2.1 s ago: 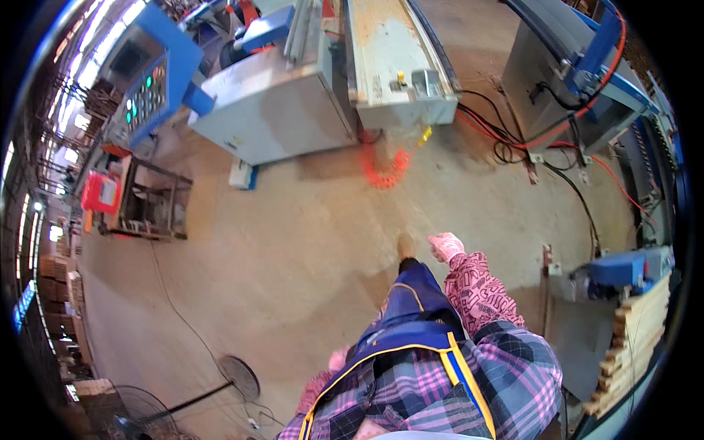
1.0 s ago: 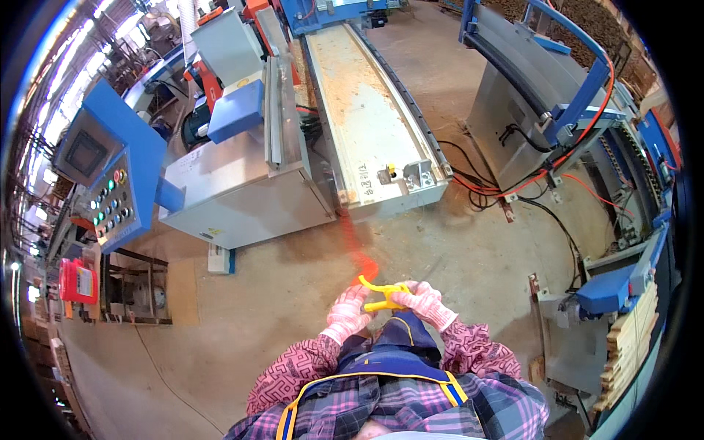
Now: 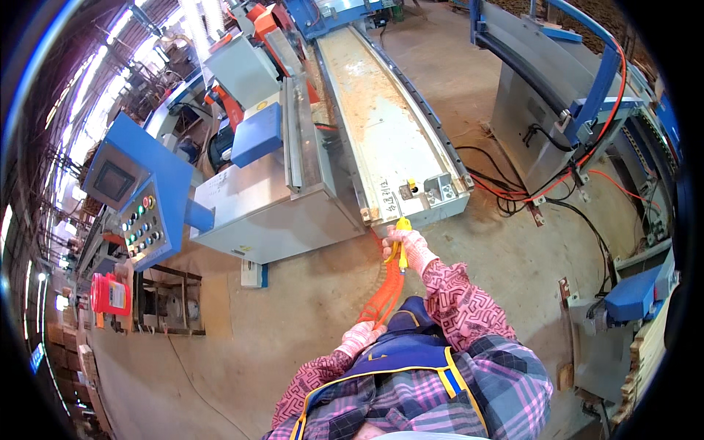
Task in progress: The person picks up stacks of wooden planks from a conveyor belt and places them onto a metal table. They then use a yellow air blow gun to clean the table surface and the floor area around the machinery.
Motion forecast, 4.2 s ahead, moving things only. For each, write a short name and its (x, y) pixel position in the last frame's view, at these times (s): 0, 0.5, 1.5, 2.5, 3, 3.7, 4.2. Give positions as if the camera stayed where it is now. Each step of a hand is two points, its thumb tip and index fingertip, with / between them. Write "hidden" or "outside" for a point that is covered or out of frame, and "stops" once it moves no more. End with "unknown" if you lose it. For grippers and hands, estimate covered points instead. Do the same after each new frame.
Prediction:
yellow air blow gun: (403, 231) (408, 212) (456, 277) outside hidden hidden hidden
orange coiled air hose: (382, 299) (380, 294) (384, 300) (406, 329) (477, 405) outside outside
left hand: (386, 328)/(376, 327) (390, 312)/(380, 311) (398, 347)/(392, 342) (413, 406)/(413, 401) outside unknown
right hand: (392, 232)/(391, 229) (395, 217)/(394, 219) (450, 270)/(449, 267) outside unknown

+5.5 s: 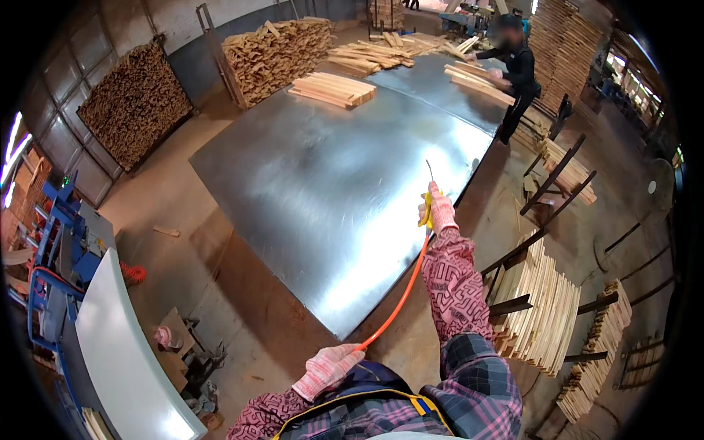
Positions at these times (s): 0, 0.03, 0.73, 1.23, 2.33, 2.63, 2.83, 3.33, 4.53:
yellow air blow gun: (427, 206) (428, 202) (457, 145) (458, 93) (462, 60) (453, 60) (450, 61) (444, 64) (478, 69)
orange coiled air hose: (387, 323) (390, 321) (423, 228) (446, 154) (467, 93) (457, 83) (448, 80) (437, 84) (461, 81)
left hand: (362, 355)/(363, 351) (363, 354)/(364, 351) (397, 257)/(401, 259) (437, 171)/(436, 179) (466, 97)/(465, 107) (455, 85)/(453, 93) (446, 80)/(445, 89) (435, 88)/(436, 94) (456, 84)/(459, 92)
right hand: (436, 183)/(426, 197) (433, 181)/(423, 195) (453, 132)/(454, 147) (450, 90)/(454, 104) (457, 61)/(464, 68) (448, 59)/(454, 66) (448, 61)/(451, 67) (439, 64)/(443, 70) (475, 57)/(478, 64)

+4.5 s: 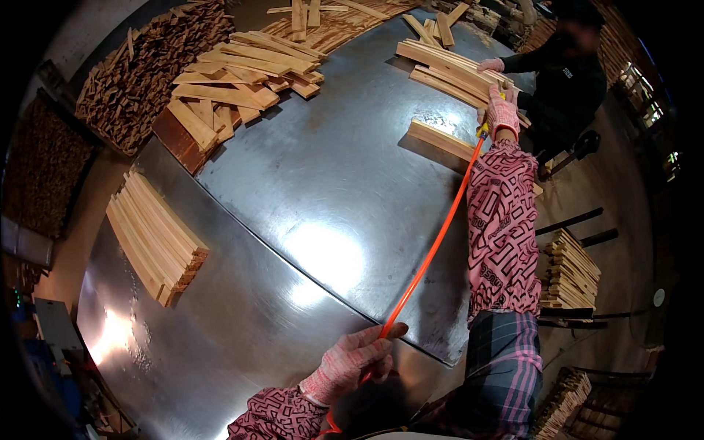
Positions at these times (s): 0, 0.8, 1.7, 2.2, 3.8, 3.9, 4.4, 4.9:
yellow air blow gun: (488, 119) (407, 93) (248, 297) (221, 416) outside outside outside outside
orange coiled air hose: (424, 267) (378, 282) outside outside hidden hidden outside outside
left hand: (388, 343)/(399, 334) (350, 342)/(365, 335) outside outside outside outside outside outside
right hand: (490, 84)/(491, 98) (389, 86)/(400, 102) (250, 315)/(260, 312) (204, 416)/(216, 412) outside outside outside outside

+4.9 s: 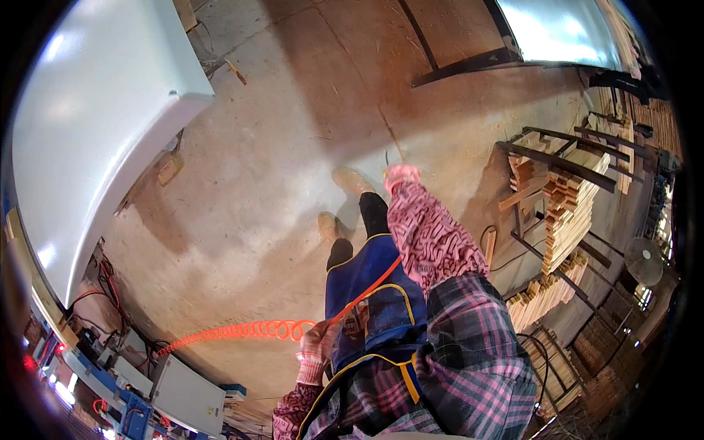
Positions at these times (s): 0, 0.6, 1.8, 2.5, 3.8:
yellow air blow gun: (387, 173) (289, 196) outside outside (446, 279)
orange coiled air hose: (269, 330) (225, 334) (248, 127) (217, 76) (432, 318)
left hand: (337, 326)/(338, 322) (307, 319)/(308, 314) (308, 102)/(306, 100) (281, 52)/(278, 52) (434, 290)/(430, 290)
right hand: (386, 178)/(388, 178) (298, 198)/(305, 196) outside outside (451, 272)/(450, 271)

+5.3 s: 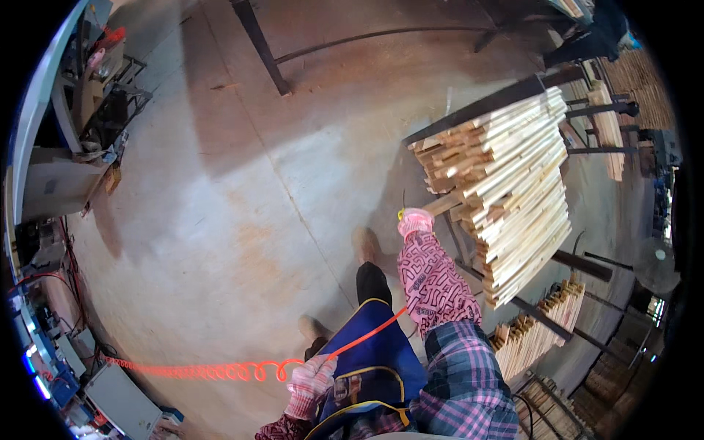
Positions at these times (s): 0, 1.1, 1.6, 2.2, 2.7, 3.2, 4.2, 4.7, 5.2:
yellow air blow gun: (401, 214) (369, 204) (333, 92) (212, 198) (217, 80) (242, 30) outside (321, 12) (327, 10)
orange coiled air hose: (251, 372) (240, 259) (236, 274) (118, 276) (100, 208) (120, 116) (146, 48) (190, 6) (206, 11)
left hand: (332, 363)/(333, 360) (342, 264)/(345, 267) (334, 253)/(337, 250) (172, 271)/(184, 272) (135, 192)/(146, 196) (160, 85)/(167, 93) (172, 35)/(173, 38) outside outside
right hand: (405, 227)/(408, 223) (370, 198)/(373, 201) (336, 100)/(341, 101) (217, 199)/(225, 196) (210, 88)/(225, 86) (235, 34)/(246, 35) (215, 2)/(225, 1) (323, 2)/(322, 10) outside/(327, 8)

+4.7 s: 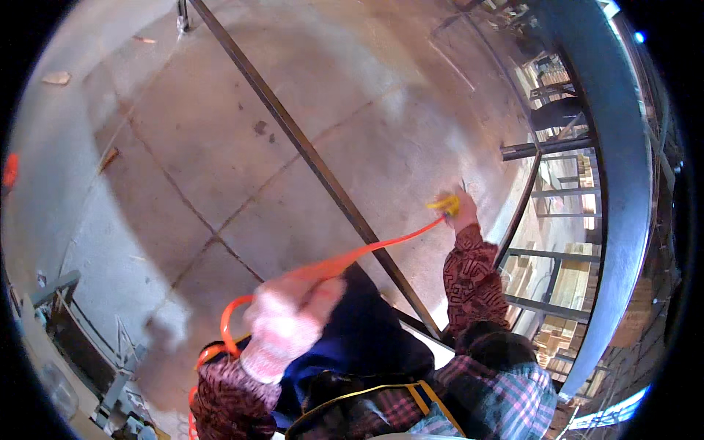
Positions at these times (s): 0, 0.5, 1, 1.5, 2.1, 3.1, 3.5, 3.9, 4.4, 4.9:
yellow air blow gun: (449, 203) (416, 160) (380, 95) (351, 68) (379, 103) (314, 61) (127, 229) (86, 195) (130, 119) (128, 93)
orange coiled air hose: (233, 310) (273, 280) (258, 271) (259, 266) (244, 266) (189, 347) (177, 407) (188, 438) stops
left hand: (331, 287)/(327, 274) (391, 242)/(383, 228) (372, 223)/(359, 213) (367, 213)/(359, 206) (349, 207)/(340, 200) (289, 228)/(282, 223) (202, 296)/(202, 293) (223, 342)/(211, 337) (212, 345)/(209, 333) (221, 332)/(214, 325)
right hand: (451, 183)/(439, 188) (426, 143)/(415, 155) (392, 75)/(382, 86) (354, 44)/(348, 58) (386, 79)/(374, 94) (300, 44)/(299, 55) (135, 243)/(141, 218) (85, 211)/(98, 195) (121, 132)/(140, 118) (117, 107)/(142, 90)

